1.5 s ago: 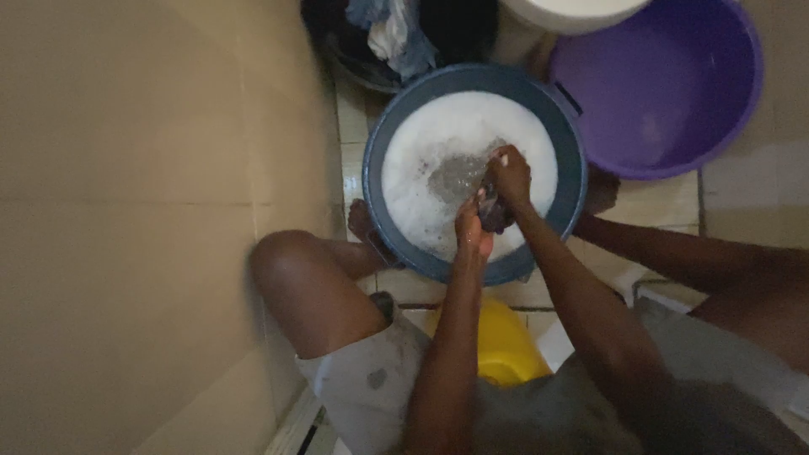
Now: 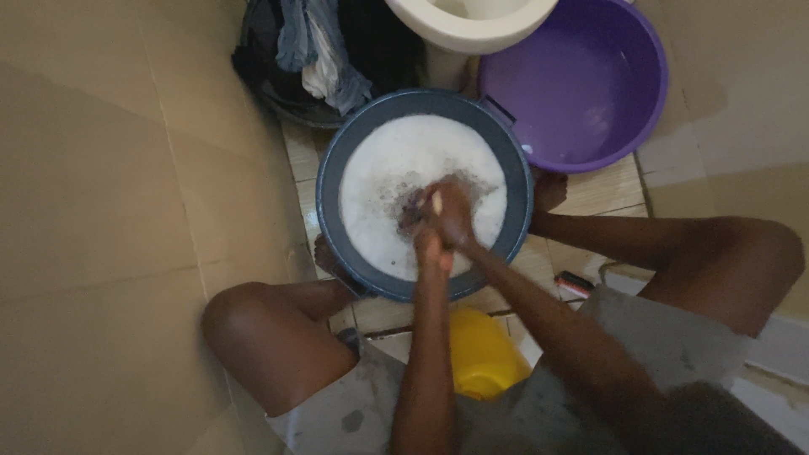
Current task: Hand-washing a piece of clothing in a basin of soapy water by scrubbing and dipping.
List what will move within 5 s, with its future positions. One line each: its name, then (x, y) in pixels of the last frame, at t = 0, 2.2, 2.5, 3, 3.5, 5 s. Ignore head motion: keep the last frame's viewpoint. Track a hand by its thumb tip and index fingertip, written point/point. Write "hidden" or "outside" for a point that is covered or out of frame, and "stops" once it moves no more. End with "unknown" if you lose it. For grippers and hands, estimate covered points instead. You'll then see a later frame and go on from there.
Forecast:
dark brown garment with grey waistband: (417, 210) (449, 231) (443, 219) (432, 217) (438, 207) (461, 210)
small cream soap bar: (437, 202) (445, 197) (433, 245) (539, 245) (559, 206) hidden
left hand: (431, 204)/(437, 204) (438, 214)/(444, 212) (430, 220)/(436, 221) (421, 204)/(426, 203) (434, 200)/(429, 196) (444, 202)/(459, 194)
right hand: (446, 171)/(445, 172) (444, 194)/(450, 181) (449, 201)/(456, 183) (533, 238)/(534, 241) (565, 210)/(560, 208) (465, 205)/(456, 194)

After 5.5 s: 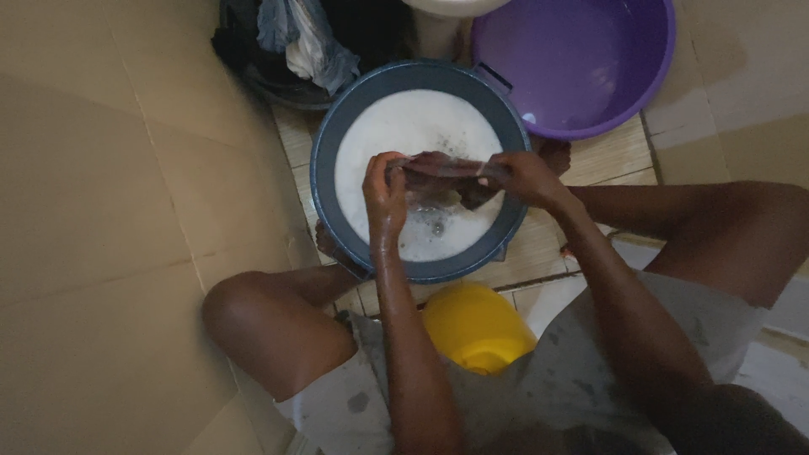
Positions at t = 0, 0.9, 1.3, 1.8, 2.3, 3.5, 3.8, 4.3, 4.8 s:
dark brown garment with grey waistband: (442, 174) (446, 179) (432, 167) (417, 193) (434, 198) (413, 164) (413, 185) (412, 221) (405, 179)
left hand: (397, 168)/(406, 159) (405, 173)/(403, 176) (465, 190)/(468, 185) (408, 193)/(430, 197) (417, 179)/(424, 179) (362, 217)/(375, 216) (384, 220)/(393, 218) (405, 197)/(416, 196) (375, 203)/(374, 217)
right hand: (485, 181)/(484, 176) (495, 159)/(490, 163) (447, 165)/(444, 152) (432, 227)/(432, 214) (428, 185)/(434, 182) (440, 142)/(439, 146) (409, 186)/(415, 180) (404, 235)/(411, 230) (432, 165)/(436, 171)

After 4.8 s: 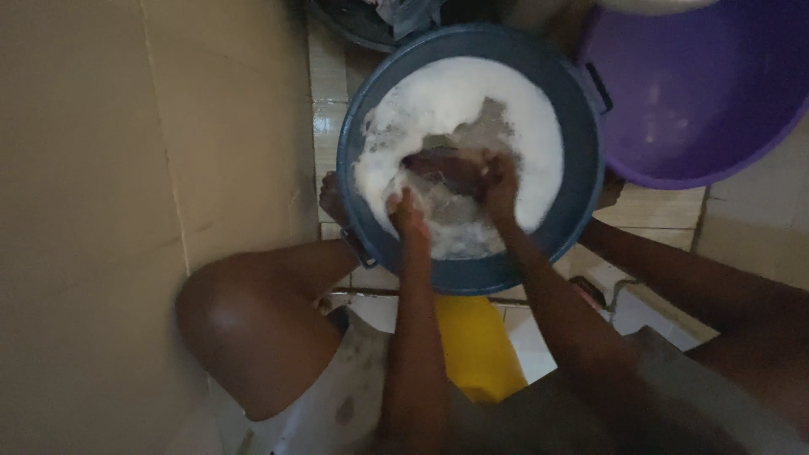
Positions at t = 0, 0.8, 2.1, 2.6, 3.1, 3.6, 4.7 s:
dark brown garment with grey waistband: (449, 168) (449, 211) (437, 194) (437, 194) (425, 207) (401, 193) (352, 199)
red scrub brush with black bristles: (589, 292) (589, 292) (557, 291) (526, 243) (472, 213) (426, 188) (377, 164)
left hand: (403, 181)/(394, 191) (427, 196)/(430, 199) (407, 188)/(406, 189) (400, 163)/(402, 171) (401, 173)/(413, 200) (382, 166)/(384, 168) (326, 192)/(332, 201)
right hand: (486, 164)/(487, 172) (456, 213)/(463, 207) (545, 283)/(550, 284) (528, 247)/(528, 244) (467, 196)/(472, 201) (422, 179)/(411, 176) (372, 181)/(377, 190)

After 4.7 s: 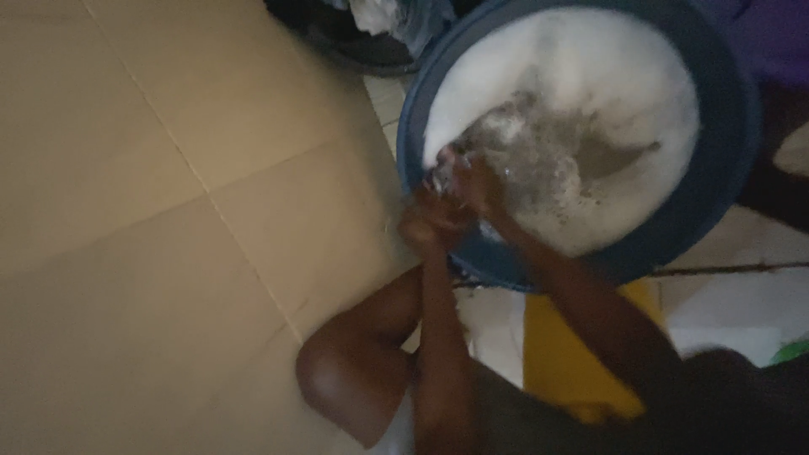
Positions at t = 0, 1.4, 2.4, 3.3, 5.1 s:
dark brown garment with grey waistband: (445, 202) (436, 203) (434, 187) (437, 179) (441, 181)
red scrub brush with black bristles: (455, 164) hidden (434, 160) hidden hidden
left hand: (417, 205)/(427, 209) (427, 198)/(419, 201) (414, 192)/(415, 201) (412, 189)/(414, 192) (429, 189)/(429, 197)
right hand: (459, 179)/(469, 183) (425, 216)/(444, 202) (431, 146)/(436, 165) (460, 198)/(469, 191) (433, 176)/(441, 182)

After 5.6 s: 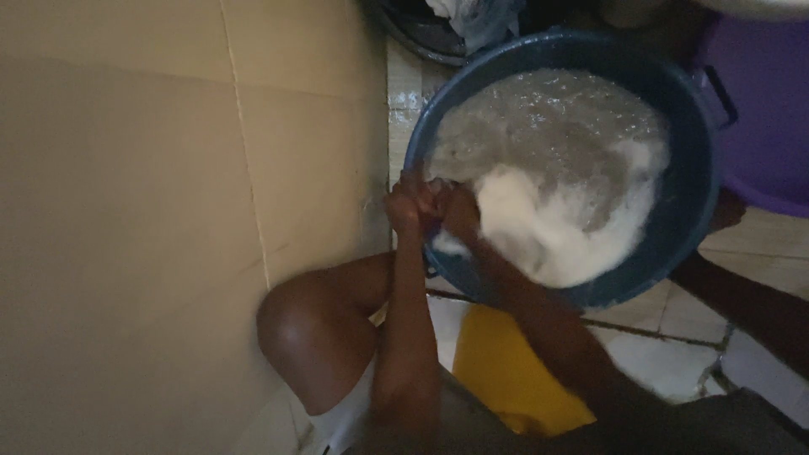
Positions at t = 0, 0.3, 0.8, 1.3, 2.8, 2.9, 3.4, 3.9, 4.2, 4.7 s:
dark brown garment with grey waistband: (431, 202) (433, 188) (440, 199) (475, 222) (625, 181) (644, 170) (598, 183) (601, 183) (633, 203) (578, 182)
left hand: (411, 180)/(413, 196) (402, 185)/(409, 198) (403, 177)/(412, 178) (479, 227)/(458, 226) (530, 178)/(538, 175) (515, 165)/(524, 164) (485, 144)/(466, 133) (490, 115)/(483, 142) (583, 206)/(621, 140) (586, 168)/(575, 180)
right hand: (455, 183)/(443, 199) (432, 222)/(441, 216) (517, 206)/(512, 200) (527, 200)/(523, 190) (701, 144)/(675, 163) (741, 120)/(710, 138) (796, 163)/(768, 157) (706, 146)/(688, 139) (571, 188)/(581, 177) (575, 170)/(590, 138)

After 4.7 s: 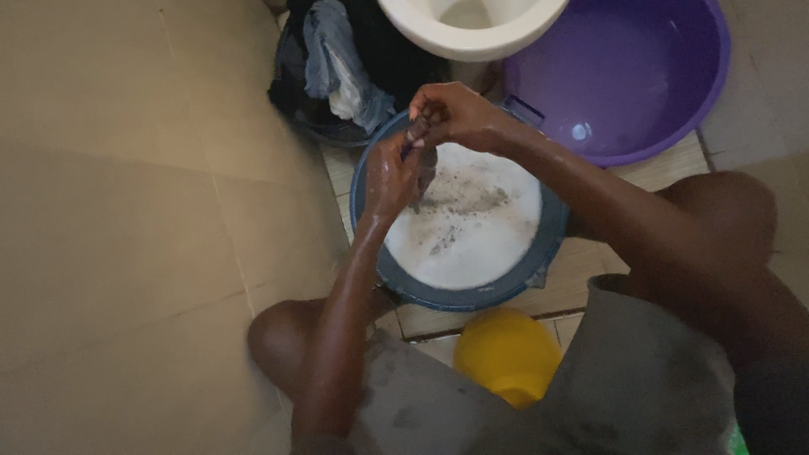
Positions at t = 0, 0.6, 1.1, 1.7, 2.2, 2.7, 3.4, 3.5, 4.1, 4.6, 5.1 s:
dark brown garment with grey waistband: (422, 152) (412, 165) (375, 143) (405, 125) (414, 137) (396, 134) (397, 130) (394, 138) (433, 220) (446, 216) (485, 242)
left hand: (421, 142)/(423, 153) (381, 122)/(387, 130) (315, 111)/(319, 112) (315, 110)/(322, 105) (351, 118)/(367, 119) (386, 122)/(388, 119) (359, 126)/(355, 124) (376, 134)/(368, 124) (427, 204)/(436, 207) (413, 203)/(433, 204) (427, 240)/(437, 235)
right hand: (416, 145)/(412, 124) (421, 149)/(414, 143) (442, 127)/(448, 131) (454, 50)/(464, 70) (422, 106)/(425, 108) (387, 115)/(377, 102) (393, 115)/(400, 110) (387, 121)/(397, 112) (419, 240)/(421, 232) (446, 203)/(451, 199) (468, 222)/(464, 224)

